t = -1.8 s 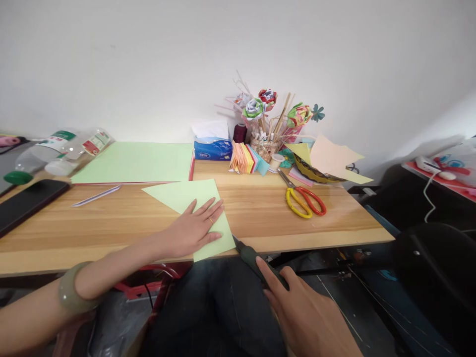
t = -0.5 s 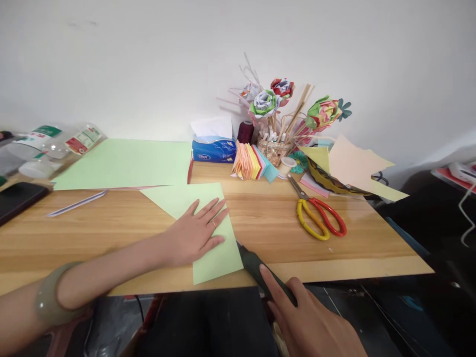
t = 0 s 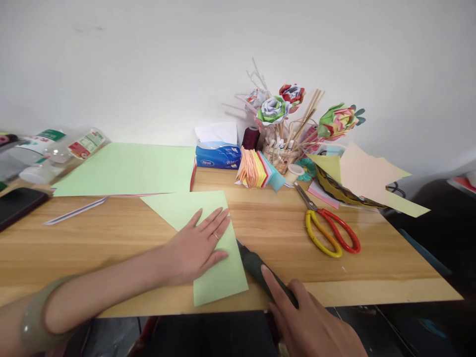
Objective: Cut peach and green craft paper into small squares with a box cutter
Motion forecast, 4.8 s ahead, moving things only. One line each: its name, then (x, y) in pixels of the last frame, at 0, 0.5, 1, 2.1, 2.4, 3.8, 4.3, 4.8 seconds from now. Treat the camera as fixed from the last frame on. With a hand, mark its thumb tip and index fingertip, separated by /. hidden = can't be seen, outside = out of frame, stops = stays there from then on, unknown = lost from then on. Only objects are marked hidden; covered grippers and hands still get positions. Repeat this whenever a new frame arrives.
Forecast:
dark green box cutter: (264, 276) (259, 253) (253, 234) (254, 206) (325, 220) (337, 236) stops
folded green paper sheet: (191, 214) (190, 214) (190, 212) (189, 208) (186, 208) (242, 223) (241, 225) (236, 227)
green paper strip: hidden hidden hidden (218, 246) (218, 246) (415, 213) (377, 174) (385, 176)
left hand: (230, 253)/(230, 221) (228, 252)/(232, 219) (229, 253)/(234, 218) (217, 235)/(229, 211) (203, 212)/(203, 186) (212, 219)/(220, 204) (213, 257)/(231, 247) (226, 319)/(242, 293)
right hand: (285, 305)/(263, 269) (279, 281)/(261, 248) (265, 253)/(253, 228) (265, 222)/(258, 202) (329, 242)/(331, 219) (379, 206)/(381, 200) (408, 170)/(402, 172) (258, 265)/(264, 237)

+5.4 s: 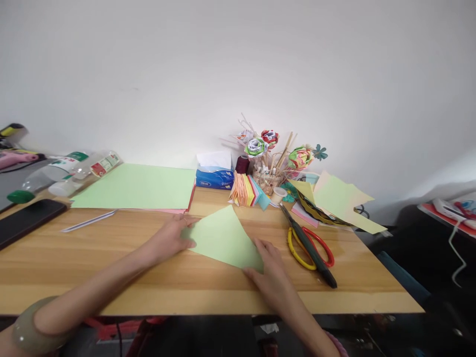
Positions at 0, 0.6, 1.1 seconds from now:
folded green paper sheet: (224, 239) (220, 252) (197, 298)
left hand: (193, 241)/(202, 221) (181, 244)/(186, 248) (188, 317)/(214, 289)
right hand: (250, 266)/(248, 238) (253, 269)/(262, 237) (243, 294)/(234, 300)

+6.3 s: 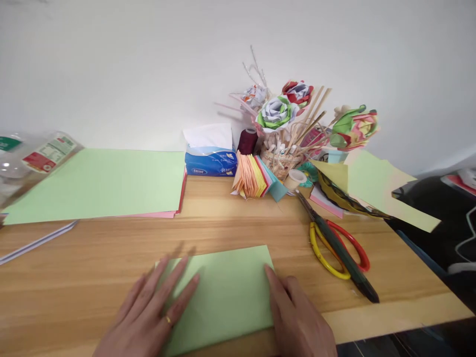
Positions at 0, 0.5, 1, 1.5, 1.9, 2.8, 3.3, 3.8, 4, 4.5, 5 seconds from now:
folded green paper sheet: (219, 296) (220, 290) (227, 275) (224, 281) (216, 279) (221, 281) (211, 278) (214, 286) (212, 293) stops
left hand: (167, 320)/(195, 281) (193, 311)/(199, 276) (193, 300)/(200, 266) (190, 296)/(202, 265) (167, 296)/(174, 251) (272, 232)/(290, 207) (248, 347)/(247, 297) outside/(172, 338) outside outside/(155, 355) outside
right hand: (287, 305)/(265, 269) (288, 288)/(268, 261) outside/(201, 299) (261, 352)/(272, 296) (263, 324)/(269, 292) (256, 323)/(269, 289) (273, 324)/(269, 294) (266, 325)/(269, 295) (263, 347)/(271, 295) outside/(172, 340) (276, 345)/(276, 309)

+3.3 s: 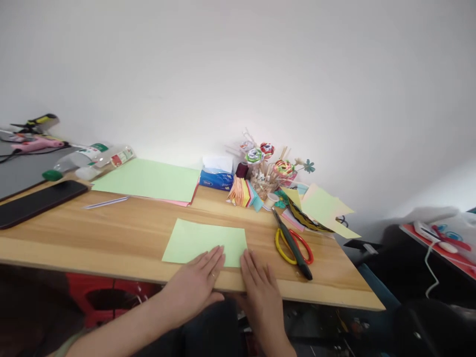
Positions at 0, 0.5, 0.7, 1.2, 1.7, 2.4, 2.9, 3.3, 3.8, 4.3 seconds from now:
folded green paper sheet: (205, 243) (207, 244) (206, 244) (206, 242) (205, 244) (215, 243) (213, 271) (201, 282) (206, 256) (208, 248)
left hand: (220, 293)/(226, 258) (168, 282)/(179, 260) (163, 282)/(171, 259) (161, 279)/(171, 261) (160, 278)/(168, 262) (156, 279)/(166, 259) (199, 280)/(209, 272) (179, 276)/(193, 274) (182, 264)/(186, 269) (191, 248)/(195, 242)
right hand: (240, 280)/(240, 257) (235, 282)/(239, 256) (231, 288)/(241, 257) (154, 310)/(179, 262) (238, 287)/(242, 261) (240, 295)/(251, 260) (221, 322)/(215, 320) (231, 291)/(231, 266) (223, 282)/(216, 278) (226, 255)/(220, 244)

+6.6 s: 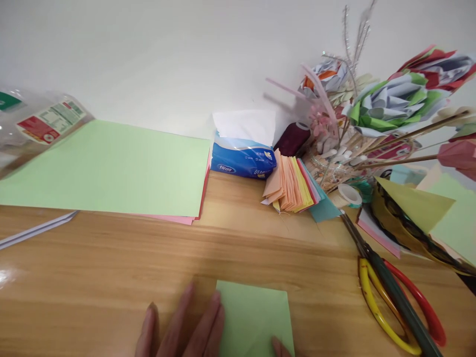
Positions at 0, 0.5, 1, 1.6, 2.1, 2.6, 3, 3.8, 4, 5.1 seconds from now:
dark green box cutter: (394, 291) (394, 291) (394, 291) (394, 291) (394, 291) (394, 291) (394, 291) (394, 291) (380, 279) outside
folded green paper sheet: hidden hidden (249, 342) (251, 341) (257, 349) outside outside outside (227, 332) (219, 342)

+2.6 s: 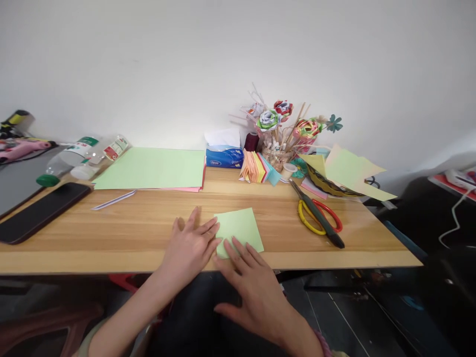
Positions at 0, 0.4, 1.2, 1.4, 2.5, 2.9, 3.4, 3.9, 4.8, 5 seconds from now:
dark green box cutter: (319, 215) (319, 215) (319, 215) (312, 208) (287, 277) (268, 282) (266, 280) (264, 278) (262, 276) (262, 274)
folded green paper sheet: (238, 232) (236, 234) (237, 236) (224, 228) (221, 232) (220, 231) (219, 230) (220, 225) stops
left hand: (216, 236)/(219, 226) (222, 247)/(219, 226) (240, 244)/(249, 233) (237, 233)/(233, 223) (229, 262)/(245, 222) unknown
right hand: (218, 303)/(216, 255) (244, 283)/(243, 251) (291, 237)/(291, 217) (310, 218)/(319, 204) (316, 306)/(292, 276) (302, 318)/(271, 286) (300, 312)/(270, 281) (305, 320)/(270, 279) (283, 309)/(266, 278) (279, 304)/(265, 275)

